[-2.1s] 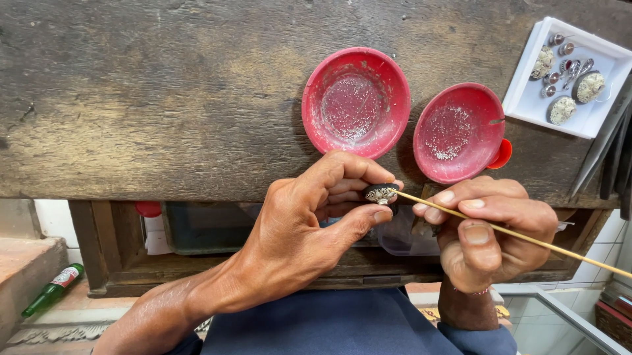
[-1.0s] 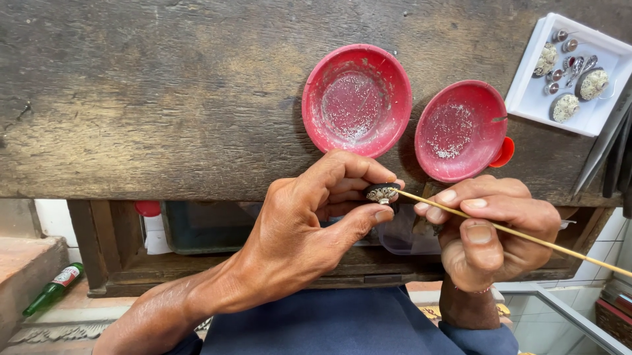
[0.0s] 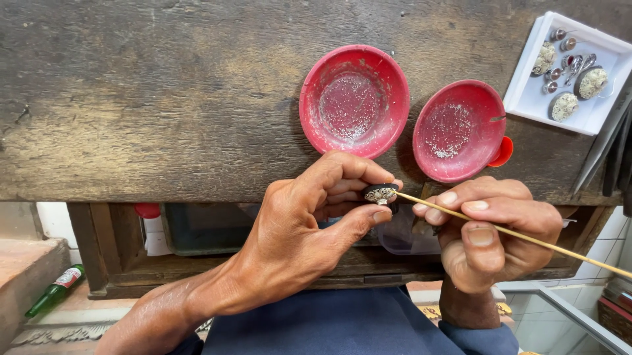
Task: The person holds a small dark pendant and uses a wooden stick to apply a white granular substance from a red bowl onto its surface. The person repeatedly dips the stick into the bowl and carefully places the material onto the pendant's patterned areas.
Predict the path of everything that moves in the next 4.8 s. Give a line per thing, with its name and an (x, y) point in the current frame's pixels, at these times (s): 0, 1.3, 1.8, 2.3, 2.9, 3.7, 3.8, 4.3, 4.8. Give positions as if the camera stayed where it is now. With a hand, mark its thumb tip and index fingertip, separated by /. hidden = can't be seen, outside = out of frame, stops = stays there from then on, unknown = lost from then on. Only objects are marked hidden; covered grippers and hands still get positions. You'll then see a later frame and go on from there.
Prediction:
small dark patterned pendant: (380, 193) (387, 195) (385, 197) (389, 199) (406, 202) (399, 202) stops
long thin wooden stick: (517, 235) (630, 235) (629, 236) outside (573, 255) (543, 264) (543, 265) (540, 268) (536, 268)
left hand: (386, 215)/(386, 183) (386, 223)/(382, 186) (384, 223)/(381, 186) (389, 227)/(385, 189) (414, 227)/(406, 192) (405, 225)/(398, 192) (405, 225)/(397, 191) (406, 223)/(397, 188) (404, 223)/(402, 185)
right hand: (475, 219)/(478, 208) (576, 182)/(561, 171) (574, 183)/(559, 172) (589, 192)/(571, 183) (555, 243)/(535, 226) (496, 239)/(482, 220) (498, 238)/(480, 221) (495, 242)/(481, 223) (491, 243)/(473, 225)

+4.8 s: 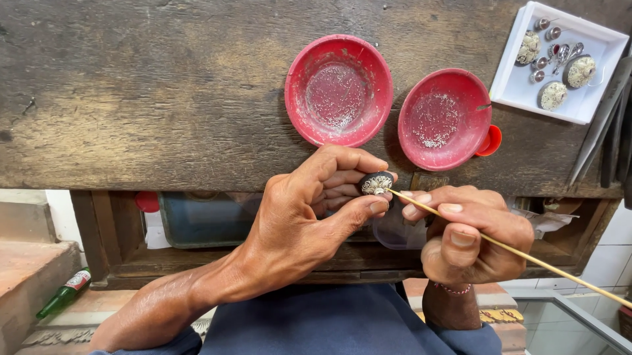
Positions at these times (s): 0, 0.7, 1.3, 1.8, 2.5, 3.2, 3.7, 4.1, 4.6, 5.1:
long thin wooden stick: (512, 249) (508, 247) (506, 244) (506, 237) (512, 248) (605, 230) (601, 228) (599, 228) (604, 231) (608, 224)
right hand: (467, 226)/(453, 210) (458, 222)/(445, 209) (456, 218)/(440, 208) (467, 217)/(452, 206) (465, 225)/(455, 211) (556, 175)/(545, 173) (550, 171)/(541, 168) (547, 170)/(538, 168) (553, 173)/(540, 167) (557, 169)/(543, 169)

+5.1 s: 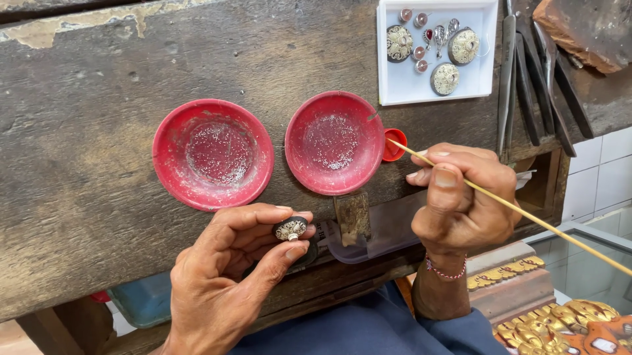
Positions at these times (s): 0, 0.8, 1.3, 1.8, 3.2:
long thin wooden stick: (512, 207) (514, 208) (512, 209) (508, 210) (427, 273)
right hand: (450, 164)/(446, 161) (454, 166)/(441, 160) (444, 163)/(439, 161) (442, 165)/(438, 160) (374, 256)/(368, 240)

